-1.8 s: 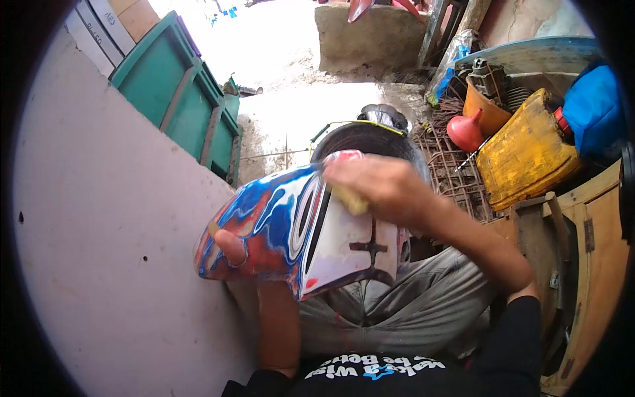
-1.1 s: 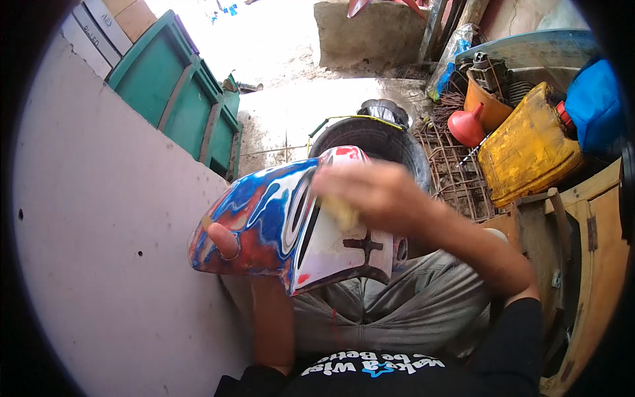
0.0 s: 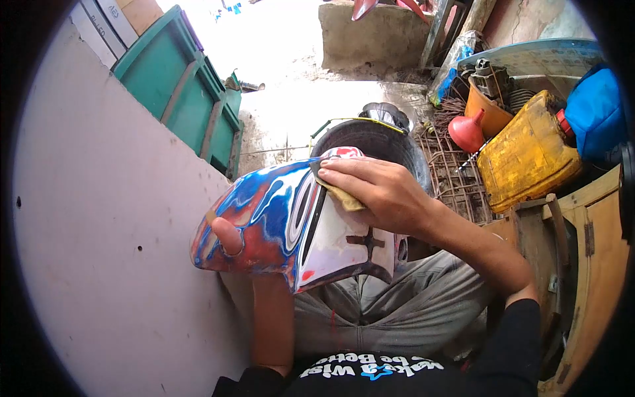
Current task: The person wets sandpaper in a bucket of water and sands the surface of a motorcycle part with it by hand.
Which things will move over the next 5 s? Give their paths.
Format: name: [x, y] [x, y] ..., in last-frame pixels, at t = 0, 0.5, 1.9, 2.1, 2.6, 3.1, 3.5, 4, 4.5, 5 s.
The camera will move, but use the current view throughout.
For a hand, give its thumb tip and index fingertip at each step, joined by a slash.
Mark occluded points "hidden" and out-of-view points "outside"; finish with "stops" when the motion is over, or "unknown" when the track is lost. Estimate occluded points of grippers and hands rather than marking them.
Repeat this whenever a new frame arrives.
blue, red and white motorcycle fairing: [294, 221] [292, 223] [290, 221] [294, 220] [299, 223] [305, 228] [307, 220] [299, 218] [293, 219] [294, 216]
folded yellow and grey sandpaper: [339, 192] [332, 226] [314, 291] [328, 230] [338, 205] [330, 197] [315, 260] [319, 272] [321, 269] [349, 199]
left hand: [199, 227]/[262, 173] [206, 216]/[272, 174] [207, 211]/[275, 172] [208, 208]/[277, 172] [212, 219]/[269, 175] [220, 226]/[286, 176] [222, 225]/[278, 180] [201, 220]/[267, 180] [195, 217]/[266, 174] [191, 224]/[235, 178]
right hand: [337, 216]/[317, 192] [332, 241]/[309, 223] [326, 256]/[300, 241] [327, 241]/[306, 221] [333, 224]/[315, 201] [333, 202]/[316, 174] [322, 246]/[296, 226] [336, 225]/[317, 204] [330, 254]/[304, 240] [350, 202]/[337, 181]

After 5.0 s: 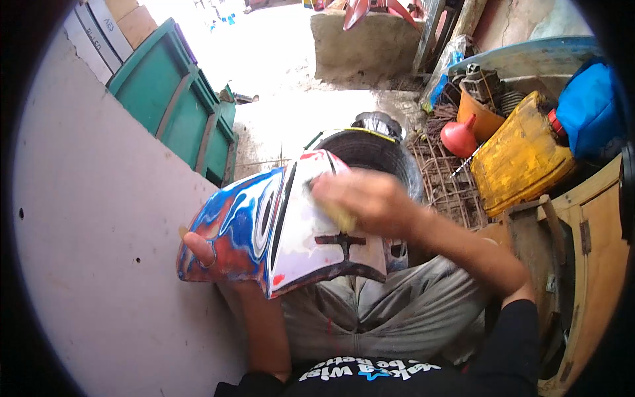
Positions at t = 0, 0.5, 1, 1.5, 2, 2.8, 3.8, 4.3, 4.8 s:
blue, red and white motorcycle fairing: [282, 227] [284, 229] [284, 236] [280, 239] stops
folded yellow and grey sandpaper: [333, 209] [330, 199] [329, 210] [329, 218] [320, 263] [319, 274] [309, 274] [311, 268] [310, 273]
left hand: [182, 235]/[225, 190] [180, 241]/[244, 184] [191, 245]/[252, 188] [193, 243]/[253, 189] [186, 245]/[251, 195] [188, 239]/[254, 196] [192, 239]/[255, 192] [194, 244]/[257, 190] [198, 243]/[250, 190]
right hand: [335, 212]/[321, 192] [327, 229]/[308, 209] [329, 219]/[312, 201] [327, 225]/[312, 205] [322, 252]/[303, 235] [321, 253]/[301, 236] [314, 266]/[297, 246] [314, 252]/[299, 230] [315, 263]/[292, 244]

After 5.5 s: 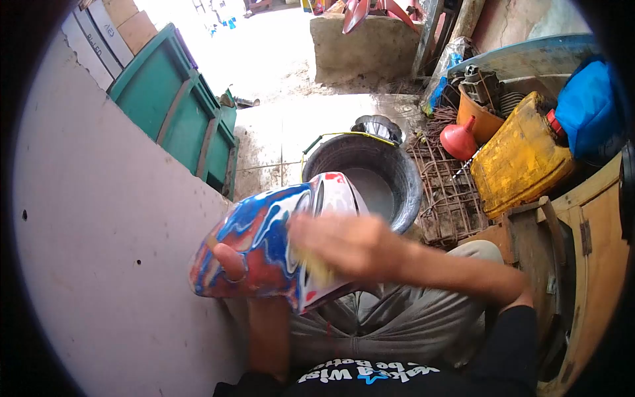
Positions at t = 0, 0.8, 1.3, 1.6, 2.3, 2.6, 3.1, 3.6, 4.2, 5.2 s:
blue, red and white motorcycle fairing: [286, 244] [285, 239] [288, 237] [289, 235] [292, 239] [291, 237] [290, 232] [301, 231] stops
folded yellow and grey sandpaper: [313, 262] [309, 284] [304, 289] [308, 289] [308, 280] [309, 289] [291, 275] [306, 283] [320, 241] [322, 237]
left hand: [205, 249]/[257, 199] [194, 245]/[264, 202] [192, 250]/[251, 202] [190, 250]/[264, 201] [200, 255]/[265, 198] [198, 249]/[260, 200] [192, 242]/[242, 194] [192, 243]/[255, 195] [203, 238]/[263, 192] [199, 245]/[261, 190]
right hand: [317, 251]/[298, 231] [317, 271]/[293, 254] [311, 261]/[291, 243] [314, 268]/[294, 247] [314, 268]/[293, 249] [314, 270]/[290, 255] [302, 267]/[275, 250] [316, 257]/[296, 241] [313, 256]/[298, 236] [319, 252]/[301, 232]

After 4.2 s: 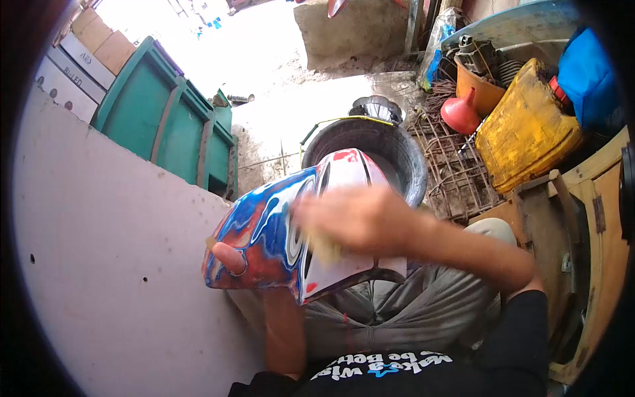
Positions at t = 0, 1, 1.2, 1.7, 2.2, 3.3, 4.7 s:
folded yellow and grey sandpaper: [319, 241] [321, 236] [309, 278] [308, 299] [315, 274] [311, 298] [331, 204]
left hand: [204, 251]/[258, 195] [201, 258]/[255, 194] [202, 259]/[254, 198] [209, 257]/[256, 204] [198, 261]/[251, 199] [205, 252]/[261, 213] [208, 258]/[262, 193]
right hand: [314, 256]/[295, 239] [320, 252]/[298, 233] [318, 265]/[294, 248] [319, 262]/[296, 249] [324, 243]/[306, 225] [319, 285]/[290, 273] [338, 206]/[319, 189]

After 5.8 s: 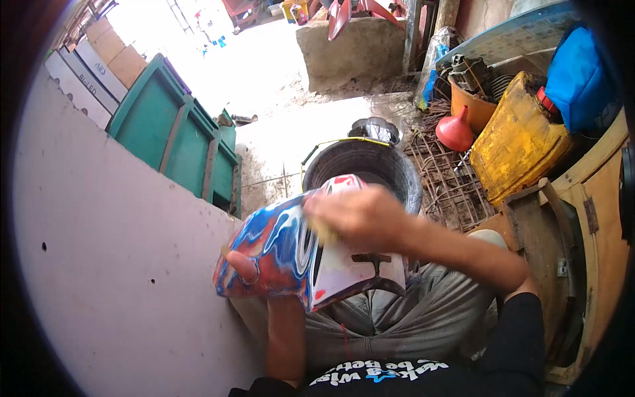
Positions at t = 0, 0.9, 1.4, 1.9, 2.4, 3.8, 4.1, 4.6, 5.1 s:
blue, red and white motorcycle fairing: [309, 246] [306, 242] [308, 242] [307, 244] [306, 247] [297, 245] stops
folded yellow and grey sandpaper: [320, 227] [308, 296] [307, 299] [308, 293] [311, 268] [314, 265] [322, 230] [316, 260] [315, 276]
left hand: [221, 259]/[267, 207] [207, 260]/[265, 209] [208, 264]/[263, 212] [208, 264]/[261, 215] [206, 267]/[255, 214] [203, 265]/[246, 213] [200, 264]/[248, 213] [197, 269]/[252, 214] [201, 272]/[260, 218]
right hand: [320, 251]/[304, 238] [314, 282]/[295, 275] [313, 288]/[294, 274] [315, 277]/[294, 265] [315, 280]/[295, 267] [326, 245]/[305, 226] [326, 224]/[307, 211] [322, 241]/[304, 227] [317, 266]/[296, 252]

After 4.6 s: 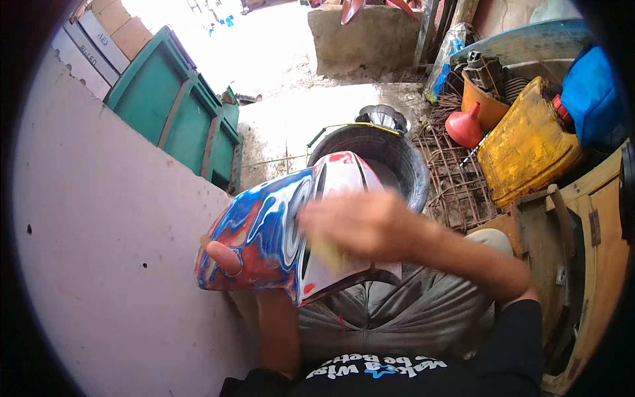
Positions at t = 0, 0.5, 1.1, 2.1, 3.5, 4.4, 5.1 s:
folded yellow and grey sandpaper: [323, 248] [322, 266] [339, 196] [323, 284] [333, 217] [329, 237] [330, 239]
left hand: [193, 252]/[256, 195] [196, 256]/[264, 199] [205, 248]/[244, 200] [200, 251]/[239, 198] [195, 252]/[261, 194] [199, 247]/[252, 198] [198, 251]/[253, 194]
right hand: [331, 228]/[313, 211] [325, 255]/[304, 239] [332, 231]/[313, 211] [322, 283]/[302, 268] [339, 214]/[323, 197] [330, 239]/[318, 224] [335, 229]/[321, 210]

